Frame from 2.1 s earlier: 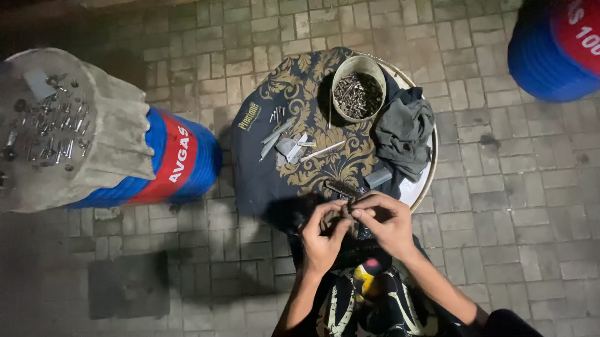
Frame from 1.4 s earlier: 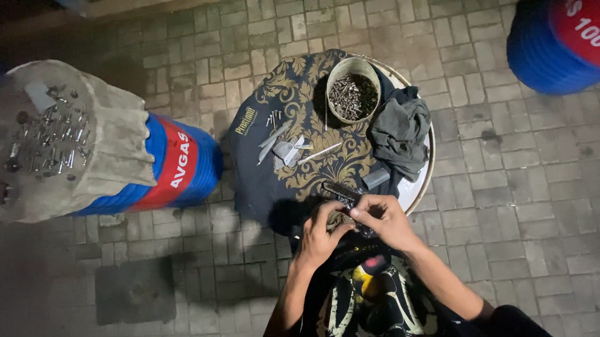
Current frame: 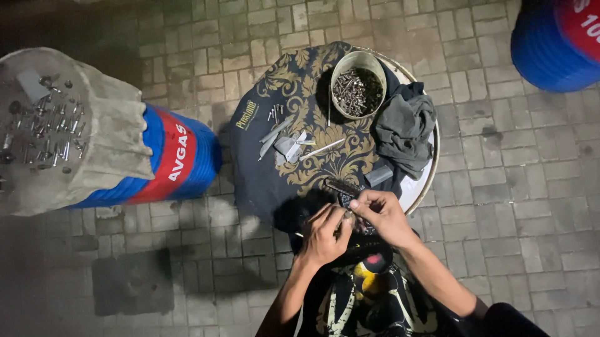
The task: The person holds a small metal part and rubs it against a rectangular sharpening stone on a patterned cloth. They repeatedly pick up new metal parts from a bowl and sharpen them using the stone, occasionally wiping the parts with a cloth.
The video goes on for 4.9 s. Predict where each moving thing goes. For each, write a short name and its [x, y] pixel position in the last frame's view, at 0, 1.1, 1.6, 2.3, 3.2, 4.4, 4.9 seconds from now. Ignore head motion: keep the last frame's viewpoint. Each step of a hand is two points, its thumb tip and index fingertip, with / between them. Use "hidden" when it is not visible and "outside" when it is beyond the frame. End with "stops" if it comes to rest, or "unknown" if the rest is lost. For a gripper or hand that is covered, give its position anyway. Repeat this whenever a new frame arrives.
gray-backed wire brush: [344, 189] [344, 189] [382, 165] [378, 179] [377, 185] [370, 201] [371, 206]
small brown-gray rag: [341, 225] [319, 228] [326, 230] [340, 233] [328, 222] [328, 223] [333, 222]
small metal bolt: [348, 213] [317, 213] [321, 212] [347, 217] [338, 205] [328, 204] [332, 202]
left hand: [348, 215]/[347, 222] [317, 219]/[319, 231] [321, 215]/[326, 230] [347, 220]/[346, 218] [340, 207]/[339, 214] [325, 211]/[330, 213] [328, 208]/[335, 211]
right hand: [350, 202]/[356, 217] [378, 214]/[373, 188] [374, 190]/[380, 180] [347, 210]/[353, 218] [381, 201]/[381, 226] [385, 205]/[384, 224] [380, 213]/[375, 231]

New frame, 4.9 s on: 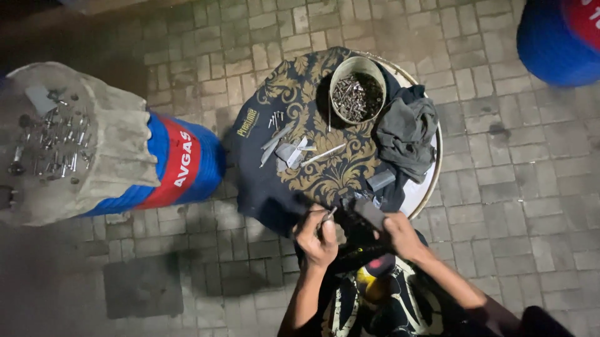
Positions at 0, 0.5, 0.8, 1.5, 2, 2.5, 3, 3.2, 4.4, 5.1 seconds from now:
gray-backed wire brush: [371, 214] [372, 208] [358, 218] [369, 207] [371, 211] [364, 211] [364, 205] [382, 202] [370, 201] [359, 212]
small brown-gray rag: [333, 232] [334, 229] [343, 235] [338, 231] [346, 228] [346, 226] [349, 223] [344, 226] [347, 220] [337, 220]
small metal bolt: [331, 213] [331, 211] [333, 211] [336, 211] [340, 208] [339, 204] [341, 203] [342, 203] hidden hidden
left hand: [328, 220]/[335, 220] [328, 217]/[334, 221] [336, 219]/[340, 228] [332, 219]/[338, 223] [338, 212]/[342, 217] [335, 205]/[339, 208] [340, 202]/[344, 210] [336, 207]/[343, 216] [333, 207]/[343, 210] [330, 214]/[335, 214]
right hand: [382, 219]/[378, 237] [382, 211]/[383, 234] [370, 219]/[360, 234] [380, 211]/[382, 230] [383, 215]/[387, 236] [378, 213]/[379, 230] [373, 208]/[375, 226] [387, 208]/[388, 230] [373, 207]/[372, 226] [365, 214]/[371, 231]

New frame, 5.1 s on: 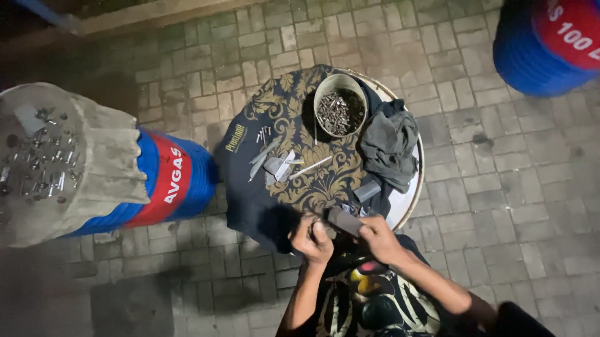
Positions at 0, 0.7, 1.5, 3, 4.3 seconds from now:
gray-backed wire brush: [346, 222] [366, 198] [369, 185] [374, 222] [368, 194]
small brown-gray rag: [324, 230] [307, 228] [341, 235] [344, 235] [353, 244]
small metal bolt: hidden [313, 212] [344, 219] [340, 219] [355, 227]
left hand: [317, 224]/[322, 224] [310, 218]/[318, 217] [343, 221]/[345, 227] [332, 223]/[342, 229] [356, 232]/[354, 236]
right hand: [352, 223]/[359, 240] [372, 207]/[368, 228] [343, 209]/[354, 211] [383, 221]/[368, 242] [357, 218]/[361, 220]

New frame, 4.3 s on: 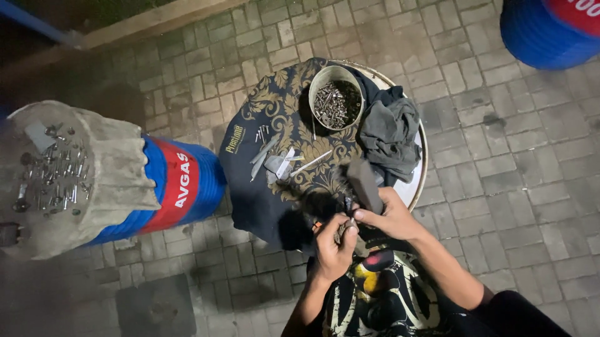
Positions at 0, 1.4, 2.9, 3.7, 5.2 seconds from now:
gray-backed wire brush: [365, 187] [371, 178] [355, 175] [369, 215] [372, 192]
small brown-gray rag: [352, 240] [348, 227] hidden [339, 227] [344, 235]
left hand: [352, 228]/[353, 231] [354, 216]/[349, 210] [349, 215]/[345, 225] [347, 216]/[341, 226] [349, 222]/[353, 229]
right hand: [354, 213]/[360, 215] [354, 202]/[363, 223] [350, 209]/[357, 216] [397, 222]/[384, 246] [357, 212]/[376, 222]

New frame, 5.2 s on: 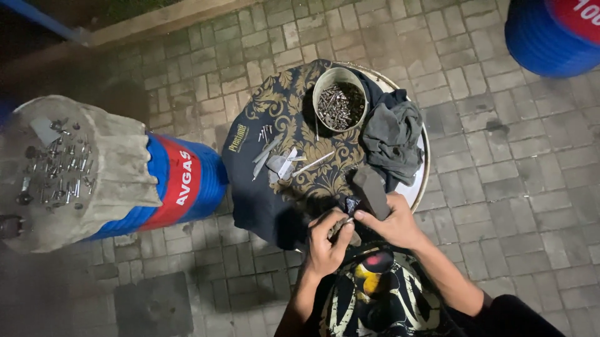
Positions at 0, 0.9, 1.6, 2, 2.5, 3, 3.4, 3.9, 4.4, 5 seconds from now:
gray-backed wire brush: [372, 193] [364, 177] [349, 186] [347, 190] [347, 185] [350, 204] hidden hidden hidden hidden
small brown-gray rag: [343, 233] [334, 213] [343, 226] [334, 212] [333, 215] [317, 211] [333, 220] [339, 224] [346, 226] [341, 228]
small metal bolt: [349, 220] [344, 204] hidden hidden hidden hidden hidden hidden hidden hidden
left hand: [348, 220]/[352, 228] [324, 208]/[317, 197] [349, 220]/[341, 208] [338, 214]/[333, 204] [333, 220]/[328, 211] [329, 226]/[318, 223] [340, 227]/[335, 229] [339, 226]/[333, 233] [339, 226]/[336, 223] [335, 235]/[329, 243]
right hand: [357, 212]/[375, 222] [346, 196]/[354, 212] [342, 203]/[354, 222] [342, 211]/[355, 219] [345, 211]/[354, 218] [357, 207]/[364, 197] [341, 225]/[340, 222] [346, 225]/[343, 224] [349, 234]/[352, 235] [342, 234]/[349, 236]

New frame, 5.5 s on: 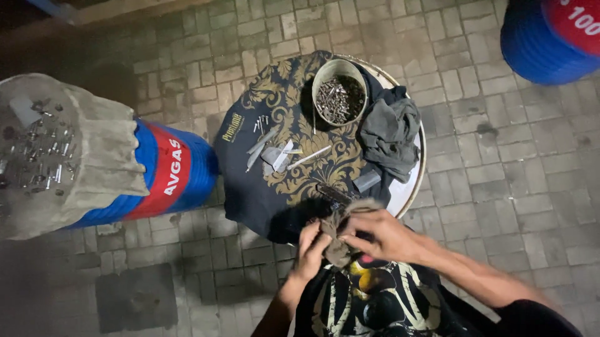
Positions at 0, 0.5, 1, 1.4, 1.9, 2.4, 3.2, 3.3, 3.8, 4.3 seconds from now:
small brown-gray rag: [342, 234] [332, 229] [330, 214] [331, 211] [337, 202] [331, 206] [337, 240] [336, 240] [327, 225] hidden
small metal bolt: hidden hidden [348, 204] [351, 204] [349, 209] hidden hidden hidden hidden [277, 120]
left hand: [330, 233]/[328, 242] [316, 218]/[323, 213] [328, 217]/[333, 213] [330, 221]/[337, 217] [347, 218]/[336, 216] [335, 218]/[332, 219] [330, 223]/[332, 214] [327, 222]/[334, 217] [307, 216]/[313, 212] [302, 207]/[301, 209]
right hand: [342, 244]/[342, 239] [352, 235]/[347, 232] [353, 208]/[346, 199] [353, 208]/[350, 201] [346, 215]/[347, 210] [347, 216]/[338, 215] [345, 235]/[341, 229] [343, 234]/[339, 228] [339, 182]/[329, 173] [280, 120]/[278, 118]

